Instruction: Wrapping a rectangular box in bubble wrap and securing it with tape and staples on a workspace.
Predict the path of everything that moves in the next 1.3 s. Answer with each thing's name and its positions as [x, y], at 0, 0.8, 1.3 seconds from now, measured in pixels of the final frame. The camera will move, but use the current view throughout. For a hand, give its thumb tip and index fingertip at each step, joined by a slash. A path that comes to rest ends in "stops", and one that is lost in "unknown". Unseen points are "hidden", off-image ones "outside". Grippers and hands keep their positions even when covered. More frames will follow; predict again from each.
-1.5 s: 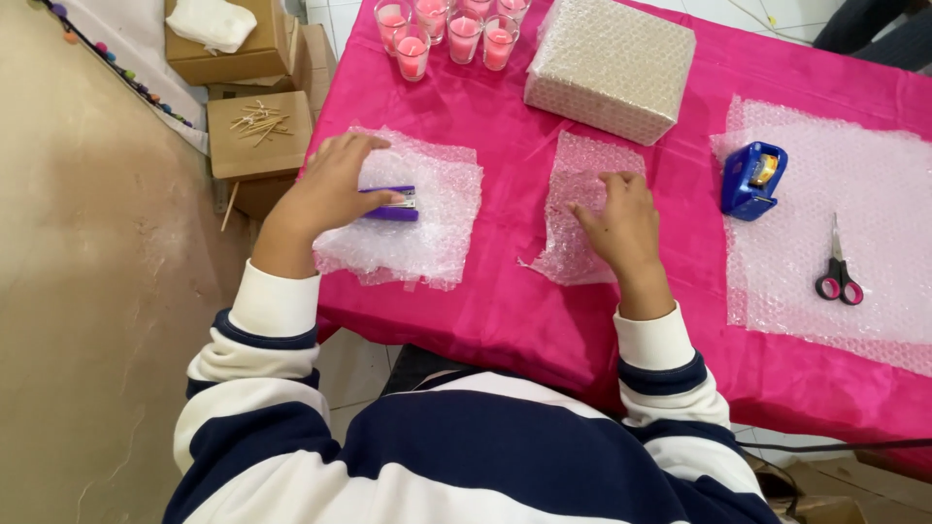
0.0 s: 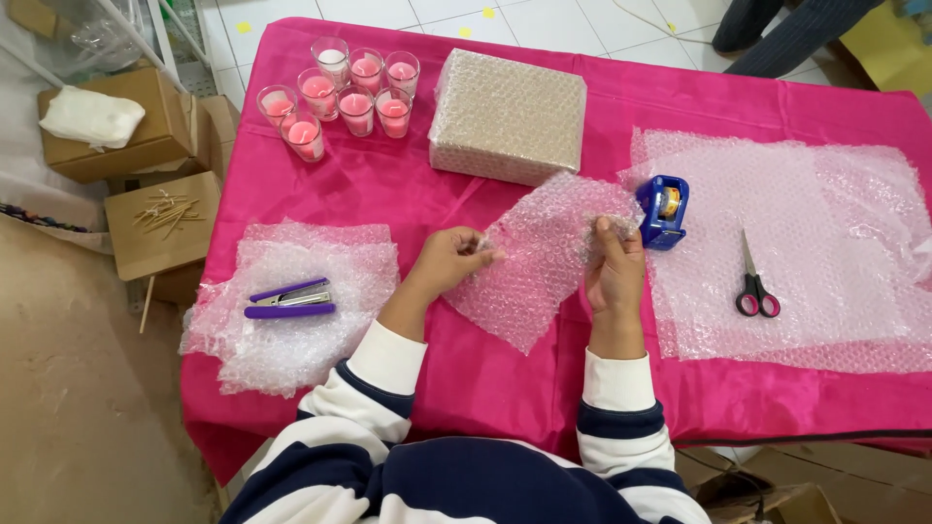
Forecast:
small bubble wrap sheet: [542, 258] [542, 235] [533, 239]
left hand: [496, 255]/[489, 247] [477, 246]/[463, 207] [452, 221]/[425, 191]
right hand: [604, 222]/[612, 223] [621, 213]/[636, 212] [619, 228]/[641, 208]

